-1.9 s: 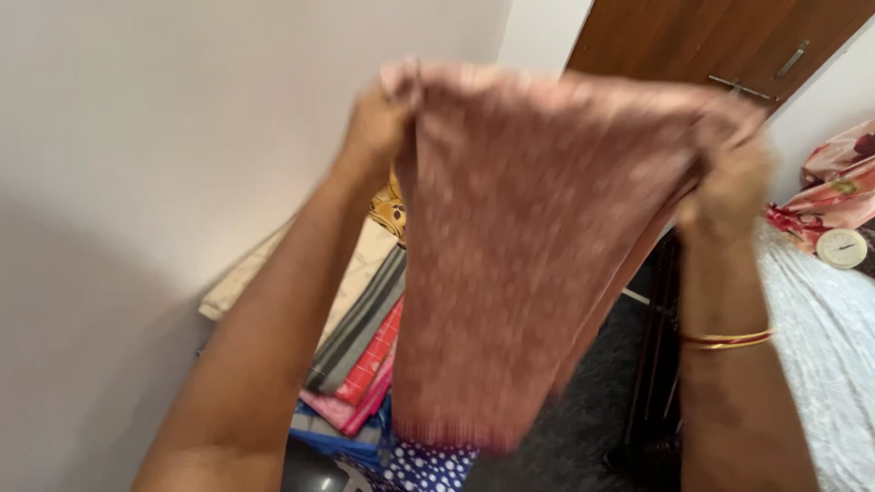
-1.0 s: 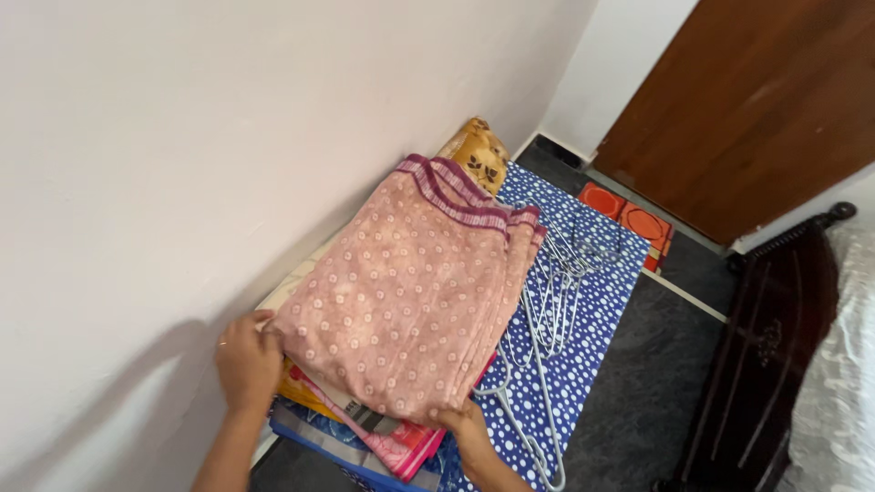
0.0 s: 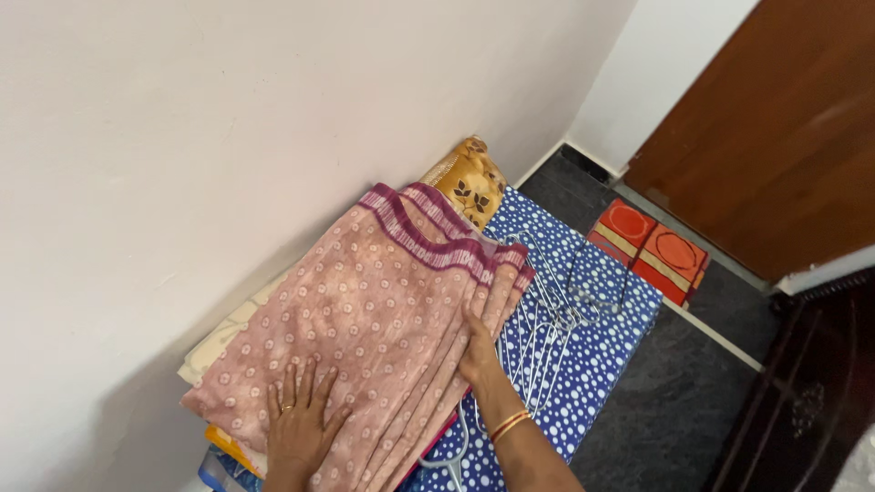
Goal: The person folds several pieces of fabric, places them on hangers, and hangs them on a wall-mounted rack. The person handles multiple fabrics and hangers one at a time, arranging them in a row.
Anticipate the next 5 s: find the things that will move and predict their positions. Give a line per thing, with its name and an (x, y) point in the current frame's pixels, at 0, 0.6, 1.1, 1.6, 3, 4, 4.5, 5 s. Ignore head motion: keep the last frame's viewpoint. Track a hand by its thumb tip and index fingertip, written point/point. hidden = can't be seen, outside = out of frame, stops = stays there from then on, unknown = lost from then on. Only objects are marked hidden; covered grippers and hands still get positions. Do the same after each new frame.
pink patterned saree with purple border: (372, 335) (379, 343) (359, 358) (361, 356) (370, 346) (388, 345) (371, 356) (369, 350)
left hand: (348, 408)/(333, 367) (355, 411)/(337, 374) (304, 390)/(311, 356) (265, 405)/(265, 374) (349, 395)/(341, 383) (322, 417)/(317, 404) (327, 423)/(318, 408) (324, 416)/(314, 401)
right hand: (464, 305)/(446, 304) (350, 442)/(325, 402) (388, 457)/(396, 407) (396, 369)/(429, 319) (500, 303)/(498, 294) (508, 300)/(520, 269) (496, 317)/(503, 291) (546, 332)/(551, 337)

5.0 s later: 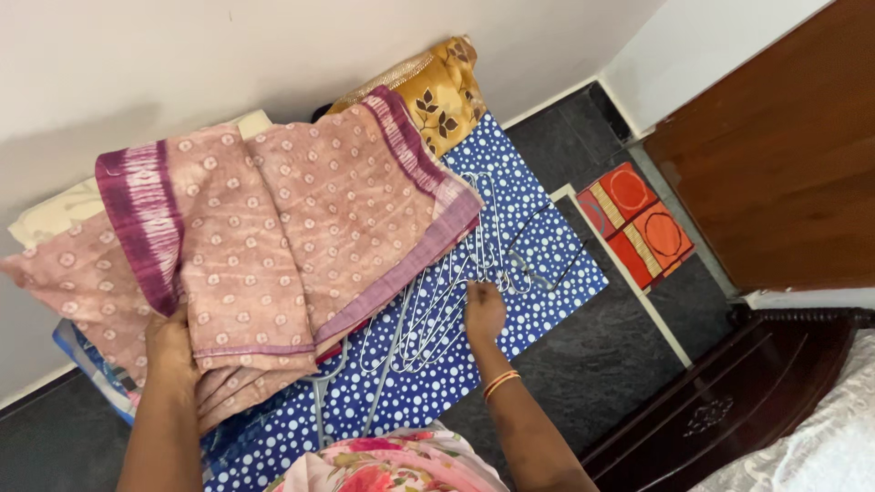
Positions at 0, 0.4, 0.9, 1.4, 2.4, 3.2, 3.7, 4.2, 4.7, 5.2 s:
pink patterned saree with purple border: (267, 246) (256, 236) (275, 243) (275, 231) (274, 238) (264, 245) (242, 259) (262, 234) (228, 242) (228, 242)
grey plastic hanger: (358, 380) (358, 380) (383, 380) (386, 384) (371, 277) (311, 240) (200, 261) (166, 273) (202, 269) (194, 265)
left hand: (192, 297)/(188, 280) (189, 298)/(190, 285) (210, 285)/(215, 271) (215, 274)/(222, 258) (210, 282)/(220, 271) (203, 283)/(217, 270) (211, 305)/(225, 284) (251, 275)/(264, 276) (240, 286)/(251, 306) (234, 297)/(243, 301)
right hand: (468, 284)/(474, 290) (412, 292)/(428, 296) (438, 330)/(430, 327) (342, 347)/(346, 326) (432, 297)/(438, 290) (347, 323)/(354, 311) (211, 326)/(221, 307) (198, 355)/(205, 337) (212, 340)/(262, 329) (187, 339)/(261, 308)

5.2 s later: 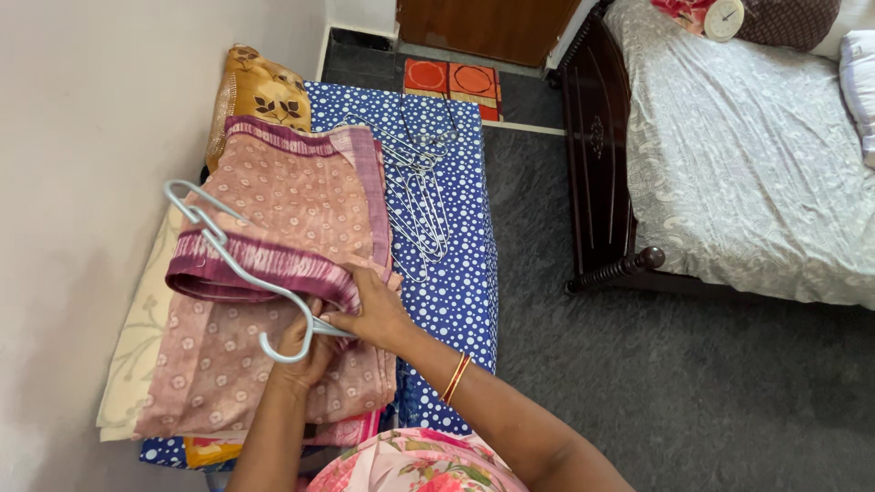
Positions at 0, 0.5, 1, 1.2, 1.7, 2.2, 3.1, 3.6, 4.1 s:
pink patterned saree with purple border: (280, 260) (287, 255) (291, 267) (289, 266) (289, 268) (265, 266) (296, 276) (301, 278) (292, 269)
grey plastic hanger: (280, 284) (311, 303) (299, 323) (263, 320) (265, 332) (263, 343) (260, 387) (254, 398) (247, 405)
left hand: (316, 303)/(324, 300) (315, 322)/(317, 285) (273, 299)/(263, 296) (224, 301)/(211, 298) (229, 312)/(227, 308) (213, 323)/(216, 323) (226, 378)/(229, 373) (218, 392)/(235, 387) (218, 396)/(236, 391)
right hand: (328, 319)/(345, 264) (363, 288)/(356, 273) (358, 309)/(349, 295) (379, 313)/(365, 300) (351, 286)/(352, 256) (350, 240)/(341, 230) (350, 157)/(354, 137) (380, 246)/(405, 227) (309, 432)/(299, 404)

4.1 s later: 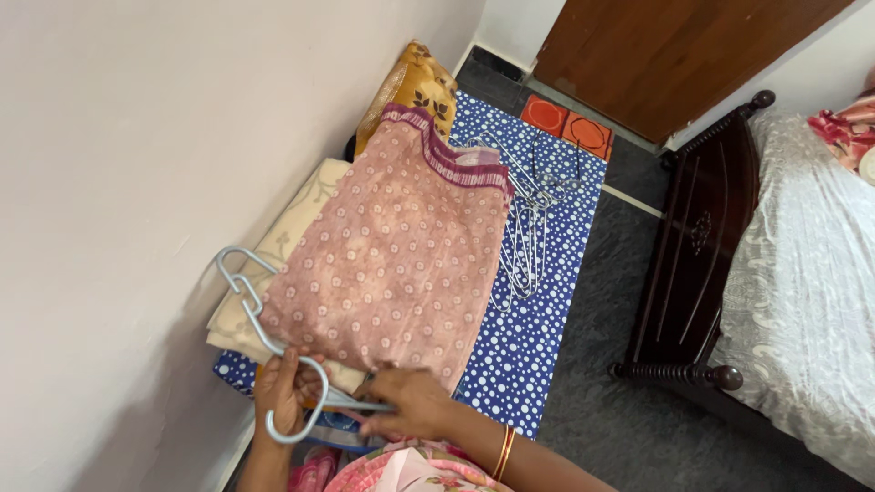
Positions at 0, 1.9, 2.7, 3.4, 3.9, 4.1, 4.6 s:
pink patterned saree with purple border: (396, 260) (707, 338) (461, 239) outside hidden hidden hidden
grey plastic hanger: (317, 372) hidden outside hidden hidden hidden hidden
left hand: (291, 351)/(305, 353) (601, 40)/(607, 62) (321, 310)/(323, 293) outside outside outside unknown

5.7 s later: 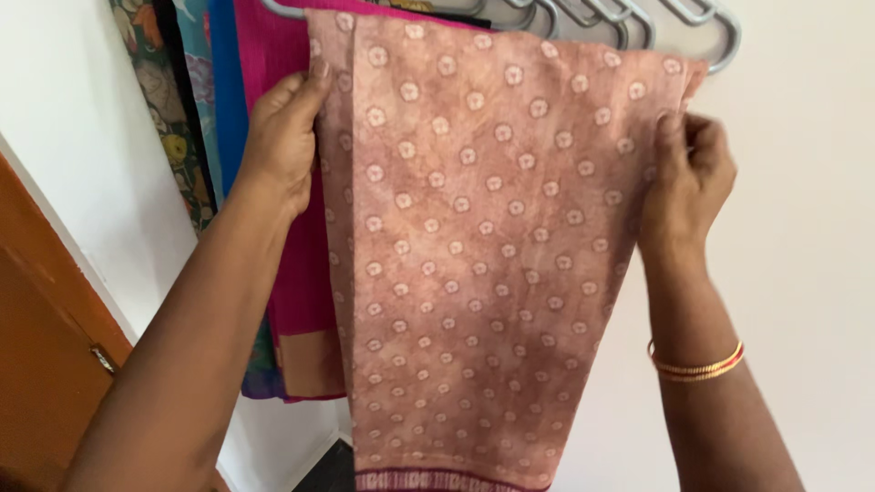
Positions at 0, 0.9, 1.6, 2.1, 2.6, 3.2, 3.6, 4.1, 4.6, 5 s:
pink patterned saree with purple border: (485, 239) (449, 258) (491, 240) (492, 240) (479, 270) (469, 313) (444, 348) (432, 408) (440, 454) (459, 481)
left hand: (321, 70)/(340, 91) (369, 174)/(353, 142) (366, 325)/(367, 304) (354, 390)/(358, 370) (339, 429)/(344, 404) (334, 460)/(340, 447) outside/(331, 477) outside outside outside
right hand: (666, 119)/(665, 130) (429, 123)/(417, 66) (377, 333)/(356, 297) (360, 411)/(346, 373) (362, 420)/(359, 383) outside outside outside outside outside

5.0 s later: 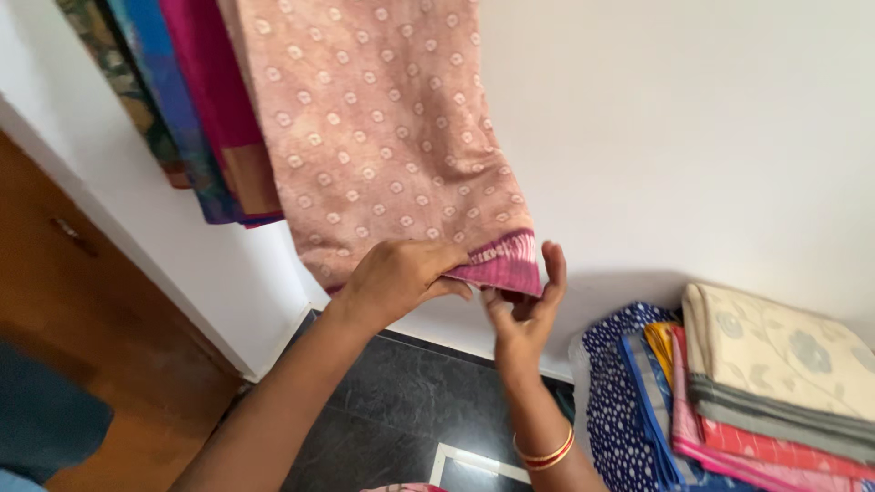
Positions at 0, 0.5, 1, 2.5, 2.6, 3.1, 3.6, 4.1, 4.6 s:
pink patterned saree with purple border: (383, 144) (397, 134) (410, 139) (390, 130) (393, 128) (412, 96) (413, 91) (403, 83) (389, 84)
left hand: (461, 287)/(459, 258) (511, 249)/(500, 238) (540, 272)/(533, 252) (316, 289)/(321, 280) (314, 287)/(318, 282) (314, 206)/(284, 189) (310, 164)/(275, 145) (315, 126)/(275, 89) (326, 159)/(289, 140)
right hand: (488, 298)/(558, 254) (523, 308)/(572, 240) (544, 265)/(602, 238) (514, 263)/(496, 259) (491, 263)/(489, 259) (484, 246)/(483, 244) (495, 242)/(494, 240) (493, 228)/(492, 226) (493, 222)/(491, 220)

